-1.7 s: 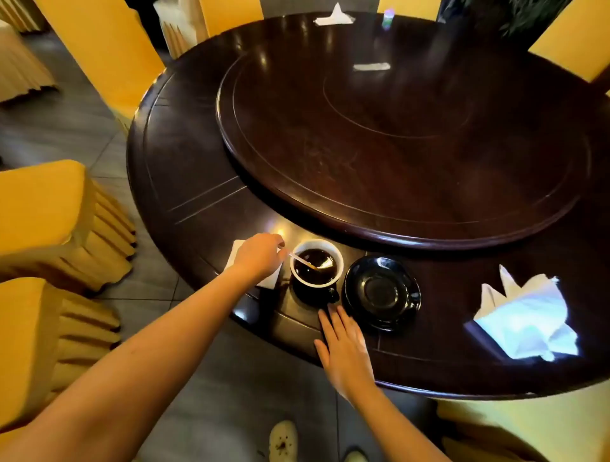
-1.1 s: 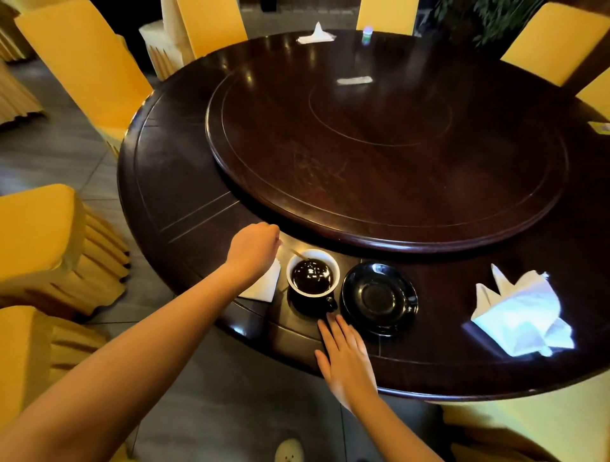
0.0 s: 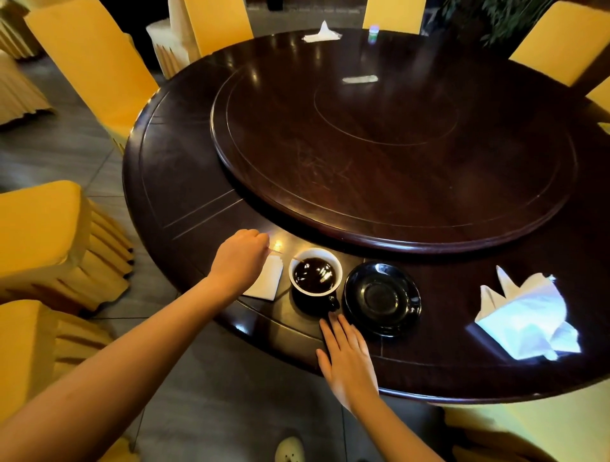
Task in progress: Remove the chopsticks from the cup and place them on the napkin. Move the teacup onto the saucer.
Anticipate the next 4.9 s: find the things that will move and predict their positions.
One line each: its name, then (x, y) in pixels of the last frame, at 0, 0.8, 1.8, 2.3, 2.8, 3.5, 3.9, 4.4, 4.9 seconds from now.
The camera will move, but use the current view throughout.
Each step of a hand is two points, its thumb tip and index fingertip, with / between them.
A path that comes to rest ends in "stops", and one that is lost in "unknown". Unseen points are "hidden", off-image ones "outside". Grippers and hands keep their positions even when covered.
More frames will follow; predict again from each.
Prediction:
wooden chopstick: (280, 254) (267, 276) (250, 284) (238, 279) (251, 285) (248, 293) stops
black teacup with white interior: (315, 279) (315, 279) (315, 279) (315, 279) (315, 279) (315, 279) (316, 280) (324, 284) (380, 287)
left hand: (269, 243)/(263, 244) (246, 282)/(243, 280) (239, 308)/(237, 311) (230, 307)/(229, 307) (245, 305)/(241, 310) (303, 338)/(292, 317) (303, 341)/(289, 315) stops
right hand: (320, 351)/(326, 328) (321, 350)/(328, 328) (321, 349)/(328, 326) (321, 349)/(328, 325) (321, 350)/(328, 326) (334, 323)/(337, 307) (326, 298)/(334, 302) (339, 304)/(345, 314) (409, 304)/(405, 305)

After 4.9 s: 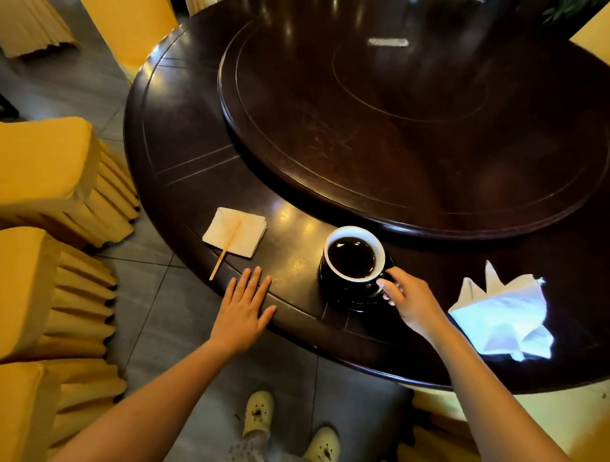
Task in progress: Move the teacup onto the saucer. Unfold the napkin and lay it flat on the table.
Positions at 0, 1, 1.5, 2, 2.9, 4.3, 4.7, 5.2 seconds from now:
white cloth napkin: (502, 316) (502, 316) (502, 316) (518, 344) (491, 354) outside outside outside
left hand: (272, 301)/(263, 273) (289, 307)/(267, 273) (336, 355)/(330, 328) (458, 362)/(461, 329) (467, 346)/(474, 336) outside outside outside
right hand: (379, 281)/(376, 283) (391, 283)/(385, 284) (408, 289)/(405, 284) (503, 360)/(496, 350) (526, 329)/(526, 328) outside outside outside

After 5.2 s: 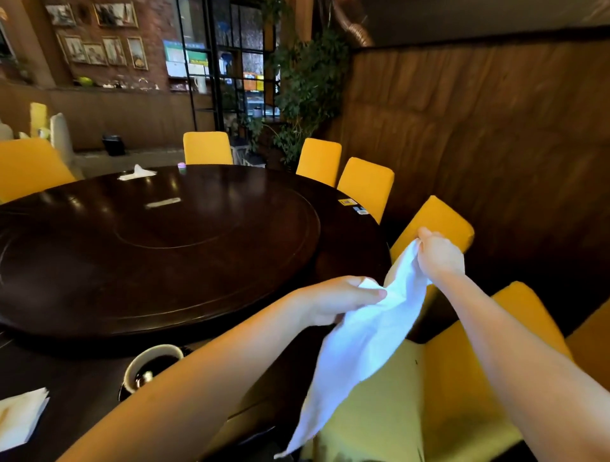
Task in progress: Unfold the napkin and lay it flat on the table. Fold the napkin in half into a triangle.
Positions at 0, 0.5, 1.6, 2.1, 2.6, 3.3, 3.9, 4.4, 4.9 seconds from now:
white cloth napkin: (367, 333) (299, 323) (268, 288) (276, 285) (280, 295) (287, 298) (322, 310) (306, 310) (278, 301)
left hand: (383, 298)/(384, 303) (255, 279)/(259, 289) (238, 269)/(228, 263) (244, 281)/(233, 272) (267, 332)/(253, 323) (274, 335)/(257, 323) (315, 350)/(295, 340) (313, 295)/(309, 292) (245, 288)/(247, 289)
right hand: (431, 244)/(421, 239) (339, 250)/(338, 248) (260, 273)/(257, 269) (286, 274)/(283, 274) (317, 310)/(314, 300) (357, 316)/(362, 309) (404, 328)/(408, 327) (316, 278)/(308, 281) (247, 271)/(245, 273)

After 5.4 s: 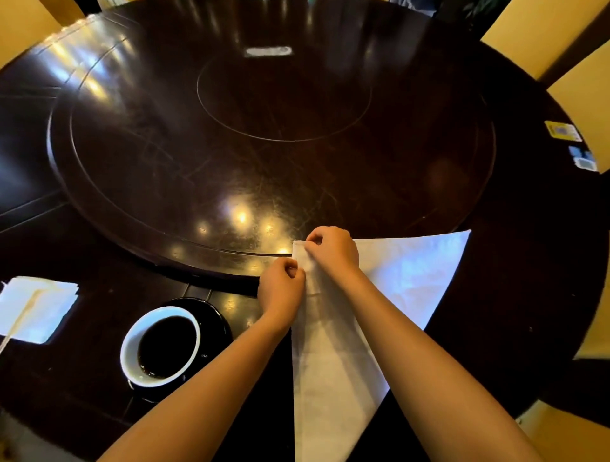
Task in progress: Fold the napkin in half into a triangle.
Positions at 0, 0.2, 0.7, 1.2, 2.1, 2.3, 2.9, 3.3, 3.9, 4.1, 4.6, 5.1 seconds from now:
white cloth napkin: (351, 319) (349, 318) (355, 321) (409, 327) (437, 372) (433, 361) (428, 360) (458, 365) (464, 357) (461, 358) (457, 382) (454, 376)
left hand: (297, 268)/(300, 267) (303, 284)/(290, 288) (309, 304)/(312, 298) (361, 309)/(369, 308) (391, 339)/(387, 318) (427, 428)/(418, 389) (383, 448)/(405, 412) (372, 396)/(378, 383) (380, 355)/(387, 333) (365, 353)/(353, 340) (362, 363)/(360, 365) (364, 355)/(364, 339)
right hand: (308, 240)/(306, 243) (306, 242)/(308, 239) (321, 242)/(325, 247) (397, 253)/(397, 248) (510, 399)/(521, 413) (457, 381)/(465, 359) (474, 367)/(481, 334) (443, 445)/(428, 396) (442, 412)/(446, 418) (443, 415)/(444, 419) (429, 392)/(437, 421) (421, 343)/(422, 352)

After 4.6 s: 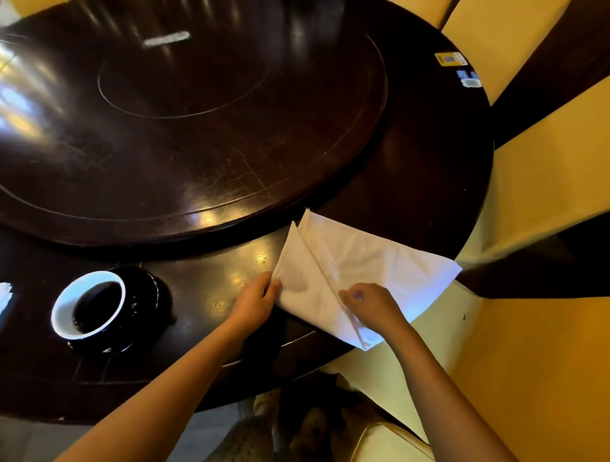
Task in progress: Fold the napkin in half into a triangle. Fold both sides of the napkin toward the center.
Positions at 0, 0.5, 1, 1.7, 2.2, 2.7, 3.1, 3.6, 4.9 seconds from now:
white cloth napkin: (362, 274) (361, 272) (360, 272) (358, 271) (359, 272) (363, 267) (371, 272) (359, 279) (333, 288)
left hand: (281, 280)/(283, 284) (284, 275)/(285, 263) (279, 280)/(275, 268) (277, 280)/(273, 270) (281, 284)/(270, 268) (311, 279)/(303, 257) (313, 279)/(304, 253) (302, 294)/(289, 266) (361, 342)/(333, 293)
right hand: (341, 289)/(353, 311) (332, 254)/(335, 262) (323, 254)/(327, 256) (321, 230)/(320, 246) (311, 216)/(315, 222) (310, 273)/(317, 247) (316, 237)/(320, 214) (315, 291)/(313, 264) (406, 270)/(410, 278)

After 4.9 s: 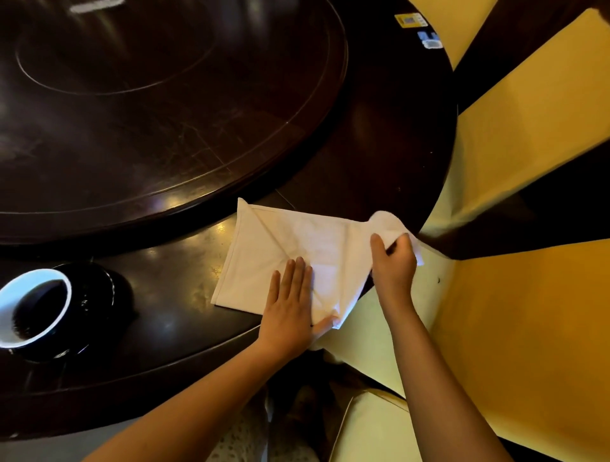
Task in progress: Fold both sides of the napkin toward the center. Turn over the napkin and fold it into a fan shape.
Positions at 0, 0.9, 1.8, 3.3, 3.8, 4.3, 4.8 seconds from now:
white cloth napkin: (305, 262) (291, 262) (287, 265) (288, 270) (289, 264) (288, 241) (292, 213)
left hand: (337, 313)/(306, 267) (273, 270)/(263, 244) (276, 252)/(277, 229) (228, 299)/(222, 304) (224, 281)/(224, 280) (202, 244)/(204, 228) (207, 210)/(210, 204)
right hand: (377, 235)/(381, 243) (297, 256)/(306, 250) (284, 242)/(285, 244) (337, 228)/(345, 229) (344, 230)/(345, 240) (357, 207)/(352, 196) (360, 187)/(352, 181)

